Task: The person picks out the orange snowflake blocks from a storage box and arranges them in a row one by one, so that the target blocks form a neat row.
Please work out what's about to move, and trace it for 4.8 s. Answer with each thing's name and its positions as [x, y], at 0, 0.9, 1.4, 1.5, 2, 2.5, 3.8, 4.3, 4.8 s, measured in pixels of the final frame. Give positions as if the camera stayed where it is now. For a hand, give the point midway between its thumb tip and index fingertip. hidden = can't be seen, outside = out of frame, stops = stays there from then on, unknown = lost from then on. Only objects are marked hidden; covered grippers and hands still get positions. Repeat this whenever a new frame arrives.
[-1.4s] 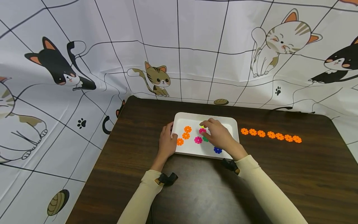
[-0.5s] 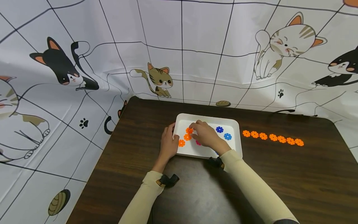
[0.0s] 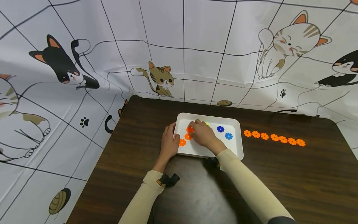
orange snowflake block: [190, 129] [189, 130] [190, 131] [189, 130] [187, 132] [186, 132] [214, 132] [226, 132] [242, 131]
right hand: [188, 131] [188, 130] [190, 130] [191, 130] [185, 132] [185, 131] [210, 132] [223, 133] [240, 131]

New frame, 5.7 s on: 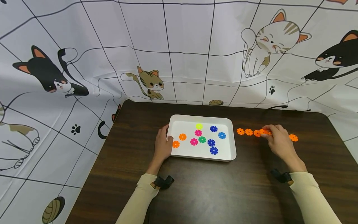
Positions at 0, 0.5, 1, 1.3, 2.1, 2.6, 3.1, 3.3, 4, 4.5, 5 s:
orange snowflake block: [263, 131] [275, 133] [288, 134] [295, 134] [303, 137] stops
right hand: [260, 131] [271, 132] [285, 133] [293, 134] [302, 137] [298, 134] [272, 126] [263, 124] [240, 127] [225, 126] [209, 128]

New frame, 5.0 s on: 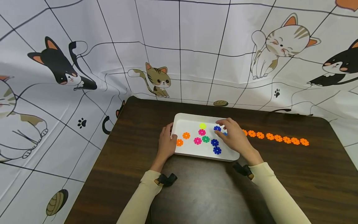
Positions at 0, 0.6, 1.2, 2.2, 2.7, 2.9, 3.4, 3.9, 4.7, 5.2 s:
orange snowflake block: [186, 136] [186, 136] [186, 136] [185, 133] [184, 134] [185, 133] [191, 133] [203, 132] [223, 133] [239, 133]
right hand: [213, 128] [199, 132] [184, 135] [183, 134] [183, 134] [184, 133] [190, 133] [200, 134] [220, 134] [237, 134]

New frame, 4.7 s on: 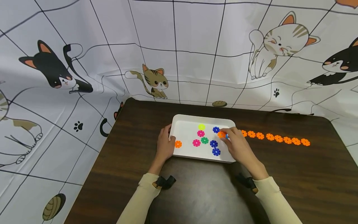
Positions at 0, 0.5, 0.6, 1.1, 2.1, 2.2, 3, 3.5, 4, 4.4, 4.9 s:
orange snowflake block: [222, 134] [239, 134] [242, 134] [254, 138] [280, 141] [283, 141] [306, 140] [316, 141] [316, 143] stops
right hand: [219, 135] [236, 135] [239, 136] [251, 138] [276, 140] [279, 140] [306, 139] [315, 141] [315, 142] [316, 142] [305, 143]

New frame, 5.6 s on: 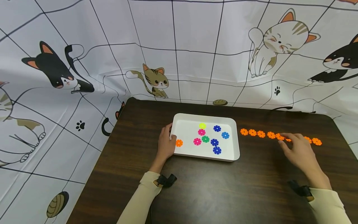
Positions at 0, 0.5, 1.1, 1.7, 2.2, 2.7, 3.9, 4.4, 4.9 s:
orange snowflake block: [179, 143] [179, 143] [179, 143] [179, 143] [179, 143] [179, 142] [181, 140] [188, 139] [199, 137]
right hand: [277, 139] [254, 135] [227, 139] [203, 140] [183, 143] [177, 143] [180, 141] [187, 139] [198, 137]

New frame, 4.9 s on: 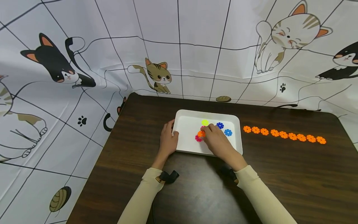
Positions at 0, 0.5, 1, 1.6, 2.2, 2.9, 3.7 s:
orange snowflake block: [201, 134] [212, 133] [225, 132] [242, 133] [259, 134] [279, 134] [301, 134]
right hand: [200, 134] [210, 134] [223, 134] [239, 134] [256, 135] [276, 134] [300, 134]

